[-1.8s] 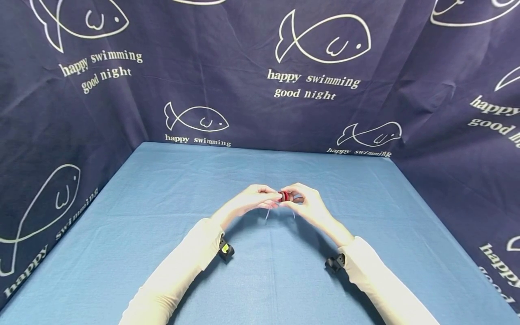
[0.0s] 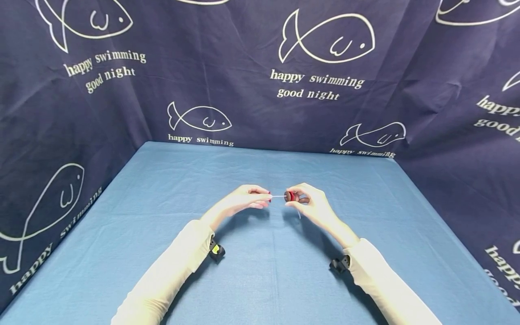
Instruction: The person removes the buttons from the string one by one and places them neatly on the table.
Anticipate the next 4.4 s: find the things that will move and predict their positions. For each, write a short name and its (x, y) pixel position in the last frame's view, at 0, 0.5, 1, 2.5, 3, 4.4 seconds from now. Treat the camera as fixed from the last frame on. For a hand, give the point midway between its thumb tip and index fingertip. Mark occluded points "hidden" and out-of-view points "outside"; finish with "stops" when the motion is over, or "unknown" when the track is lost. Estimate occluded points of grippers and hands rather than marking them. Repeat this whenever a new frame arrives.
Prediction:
red button: (270, 196) (269, 196) (266, 196) (261, 196) (258, 196) (248, 192)
left hand: (275, 197) (275, 198) (272, 197) (265, 196) (262, 195) (253, 194)

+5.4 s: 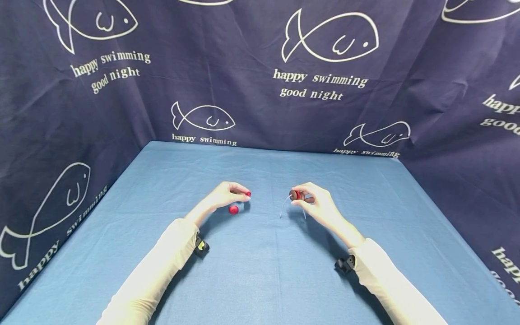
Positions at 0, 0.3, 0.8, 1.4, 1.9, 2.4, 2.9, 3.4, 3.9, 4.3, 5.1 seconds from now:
red button: (248, 194) (247, 196) (247, 202) (246, 206) (246, 207) (246, 208) (245, 211) (245, 211) (245, 211) (245, 211) hidden
left hand: (254, 196) (253, 199) (252, 205) (251, 208) (252, 210) (251, 210) (254, 207) (260, 202) (271, 200) (277, 198) (287, 200)

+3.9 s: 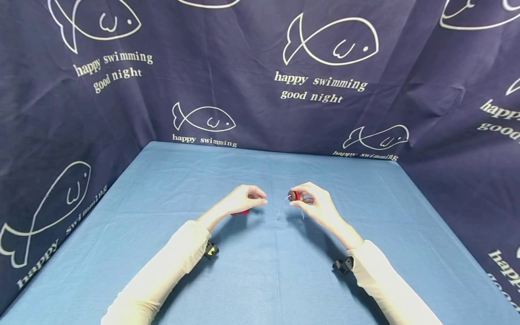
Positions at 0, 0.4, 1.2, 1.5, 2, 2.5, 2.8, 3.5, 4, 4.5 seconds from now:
brown button: (292, 195) (289, 196) (284, 198) stops
left hand: (271, 201) (277, 199) (287, 201) stops

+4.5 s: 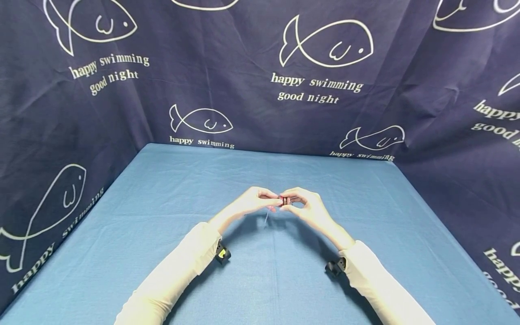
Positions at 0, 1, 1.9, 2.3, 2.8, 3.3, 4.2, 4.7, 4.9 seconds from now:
brown button: (279, 199) (276, 199) (274, 199) (273, 199) (270, 198) (268, 199) (264, 198) stops
left hand: (287, 202) (282, 202) (280, 201) (278, 201) (275, 200) (272, 200) (268, 199) stops

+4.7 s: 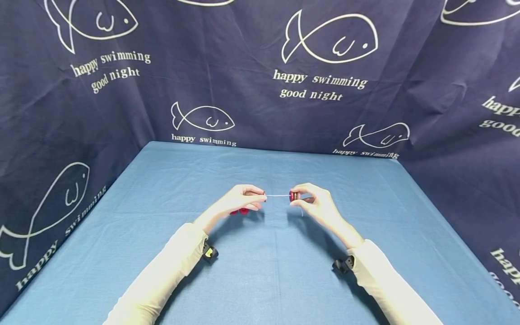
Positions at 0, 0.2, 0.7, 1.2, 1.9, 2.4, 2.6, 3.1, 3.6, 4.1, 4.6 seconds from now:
brown button: (265, 196) (264, 196) (263, 196) (261, 196) (259, 197) (258, 196) (258, 196) (254, 195) (243, 193) (233, 194) (226, 194)
left hand: (269, 197) (269, 197) (268, 198) (266, 198) (264, 198) (263, 198) (263, 198) (259, 197) (249, 195) (240, 197) (234, 195)

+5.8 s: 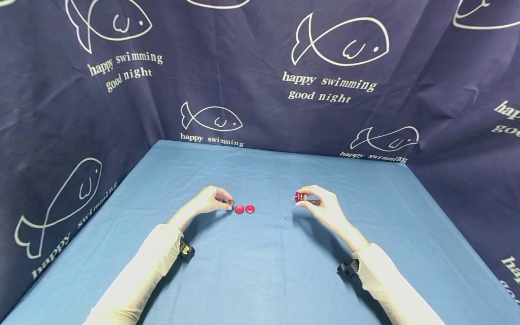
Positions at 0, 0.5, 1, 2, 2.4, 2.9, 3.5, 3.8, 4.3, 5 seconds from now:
left hand: (236, 205) (234, 210) (233, 211) (246, 203) (253, 201) (262, 199) (271, 200) (277, 201) (285, 201) (292, 203)
right hand: (303, 200) (302, 199) (302, 200) (302, 199) (301, 199) (300, 199) (297, 198) (297, 198) (294, 201) (291, 202)

